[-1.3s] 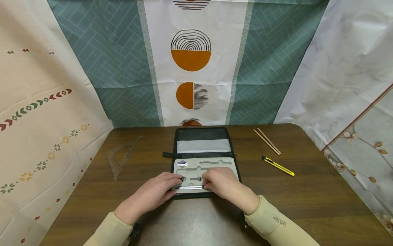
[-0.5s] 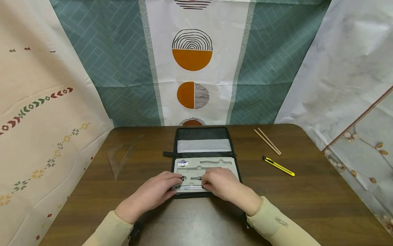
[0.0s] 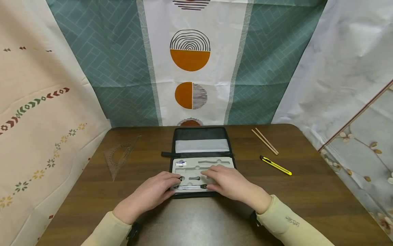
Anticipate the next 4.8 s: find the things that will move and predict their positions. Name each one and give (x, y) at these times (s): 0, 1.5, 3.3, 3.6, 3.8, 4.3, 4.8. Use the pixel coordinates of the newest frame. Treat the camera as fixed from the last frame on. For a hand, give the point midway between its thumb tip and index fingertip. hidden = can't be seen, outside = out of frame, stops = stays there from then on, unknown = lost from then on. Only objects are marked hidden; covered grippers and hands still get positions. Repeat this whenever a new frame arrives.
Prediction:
right hand: (203, 181) (252, 164) (272, 169) (273, 170) (273, 169) (273, 169) (269, 168)

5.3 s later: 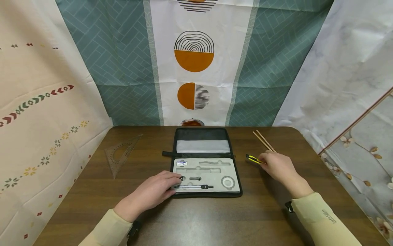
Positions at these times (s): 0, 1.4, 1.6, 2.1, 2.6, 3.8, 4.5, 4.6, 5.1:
yellow utility knife: (260, 162) (228, 160) (225, 160) (217, 161) (215, 161) stops
right hand: (259, 166) (226, 162) (221, 162) (216, 162) (213, 163) stops

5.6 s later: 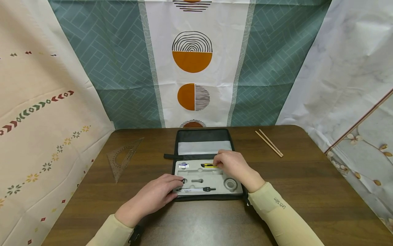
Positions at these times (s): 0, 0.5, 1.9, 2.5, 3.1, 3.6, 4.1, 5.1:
right hand: (215, 166) (215, 166) (224, 156) (237, 151) (254, 148) (263, 148) (268, 150) (270, 152)

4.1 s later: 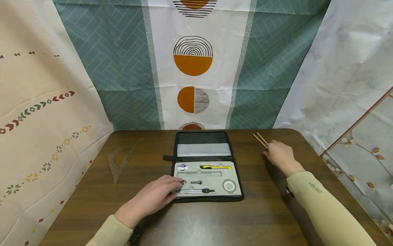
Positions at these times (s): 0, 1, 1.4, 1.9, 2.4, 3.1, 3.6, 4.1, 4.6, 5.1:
wooden pencil: (265, 146) (265, 145) (265, 144) (265, 145) (261, 149) (259, 150) (254, 148) (245, 147) (235, 148) (225, 151)
right hand: (265, 152) (267, 154) (267, 154) (267, 154) (266, 155) (267, 157) (260, 155) (251, 153) (241, 154) (231, 157)

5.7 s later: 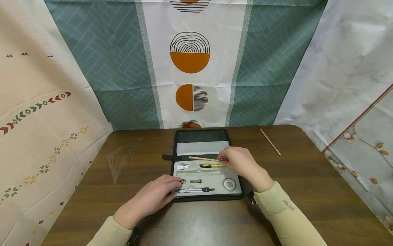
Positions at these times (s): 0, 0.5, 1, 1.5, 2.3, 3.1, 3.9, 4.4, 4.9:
wooden pencil: (210, 159) (201, 166) (199, 170) stops
right hand: (219, 163) (212, 167) (208, 170) (208, 171) (206, 171) (206, 172) (206, 172) (206, 172) (213, 162)

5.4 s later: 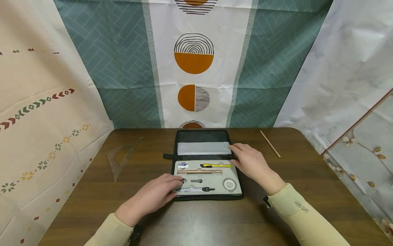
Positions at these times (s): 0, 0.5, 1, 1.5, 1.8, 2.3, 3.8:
right hand: (229, 154) (245, 152) (256, 152) (265, 149) (269, 149) (273, 151) (275, 152)

